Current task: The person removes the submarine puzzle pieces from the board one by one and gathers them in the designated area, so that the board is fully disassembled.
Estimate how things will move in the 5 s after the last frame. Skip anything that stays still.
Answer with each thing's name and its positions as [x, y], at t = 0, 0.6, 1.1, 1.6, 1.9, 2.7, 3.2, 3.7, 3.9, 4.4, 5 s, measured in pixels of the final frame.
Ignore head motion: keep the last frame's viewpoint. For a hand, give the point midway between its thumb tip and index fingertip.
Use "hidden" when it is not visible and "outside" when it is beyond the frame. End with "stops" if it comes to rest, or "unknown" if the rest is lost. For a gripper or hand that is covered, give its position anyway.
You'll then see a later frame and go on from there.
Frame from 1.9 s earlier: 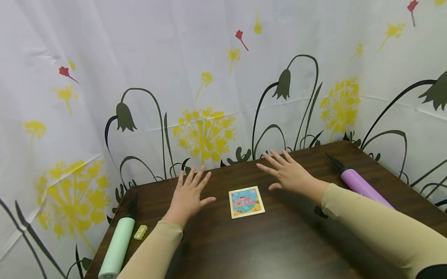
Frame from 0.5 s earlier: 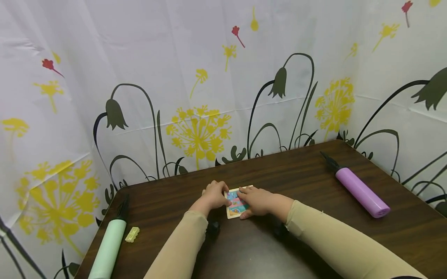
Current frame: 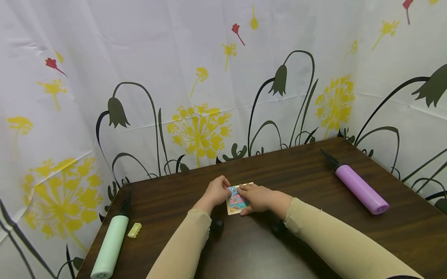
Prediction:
light blue corner puzzle piece: [231, 191] [203, 191] [169, 206] stops
blue edge puzzle piece with two tabs: [238, 190] [238, 190] [238, 190] [238, 190] [238, 190] [238, 190] [238, 190] [238, 191] [238, 190] [238, 189] [202, 188]
left hand: [221, 189] [191, 186] [158, 202] [161, 202] [178, 190] [227, 192] [227, 192] [227, 191] [227, 191] [226, 188] [189, 187]

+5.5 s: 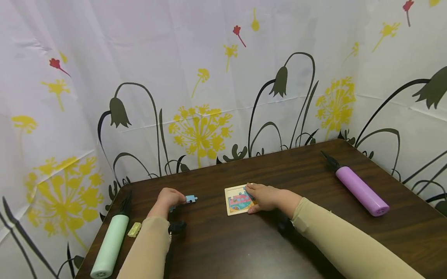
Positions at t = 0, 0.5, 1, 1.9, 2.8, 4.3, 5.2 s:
blue corner puzzle piece: [244, 191] [244, 191] [244, 191] [244, 191] [248, 188] [213, 193] hidden
left hand: [177, 199] [178, 197] [211, 188] [236, 192] [236, 190] [202, 192] [221, 198]

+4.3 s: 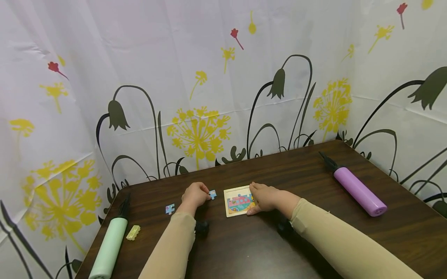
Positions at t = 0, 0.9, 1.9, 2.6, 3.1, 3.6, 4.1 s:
pink edge puzzle piece: [231, 202] [231, 202] [231, 202] [231, 202] [232, 201] [232, 201] [219, 195]
left hand: [201, 194] [220, 200] [221, 200] [220, 200] [220, 198] [220, 197] [208, 191]

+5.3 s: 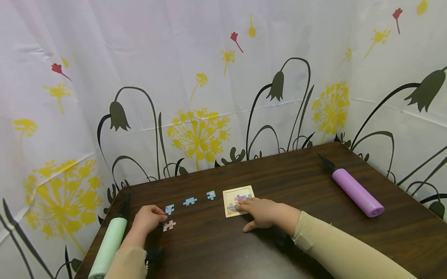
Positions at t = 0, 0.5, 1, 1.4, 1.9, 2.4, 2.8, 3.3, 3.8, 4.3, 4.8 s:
pink and blue center puzzle piece: [239, 199] [239, 199] [239, 199] [239, 200] [240, 201] [241, 201] [240, 199] [227, 193] [192, 197] [190, 217] [191, 217]
left hand: [158, 215] [204, 198] [226, 197] [228, 198] [227, 198] [228, 197] [227, 195] [215, 187] [181, 192] [177, 211] [184, 205]

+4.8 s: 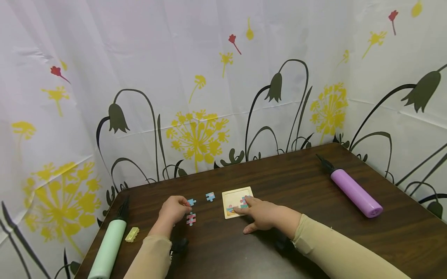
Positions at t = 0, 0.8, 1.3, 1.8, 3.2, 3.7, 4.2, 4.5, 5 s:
blue, pink and yellow edge puzzle piece: [243, 201] [243, 201] [245, 200] [246, 199] [235, 192] [213, 202] [213, 210] stops
left hand: [183, 207] [233, 199] [236, 199] [235, 198] [222, 189] [200, 200] [200, 208] [202, 205] [220, 208]

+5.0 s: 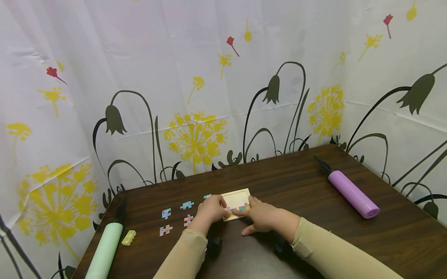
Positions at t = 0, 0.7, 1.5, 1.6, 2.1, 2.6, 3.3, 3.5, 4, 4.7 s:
orange and blue corner puzzle piece: [230, 214] [230, 214] [230, 214] [230, 213] [226, 210] [190, 219] [163, 250] stops
left hand: [218, 210] [218, 212] [218, 211] [219, 211] [214, 206] [181, 212] [153, 244] [154, 241] [186, 217] [227, 209]

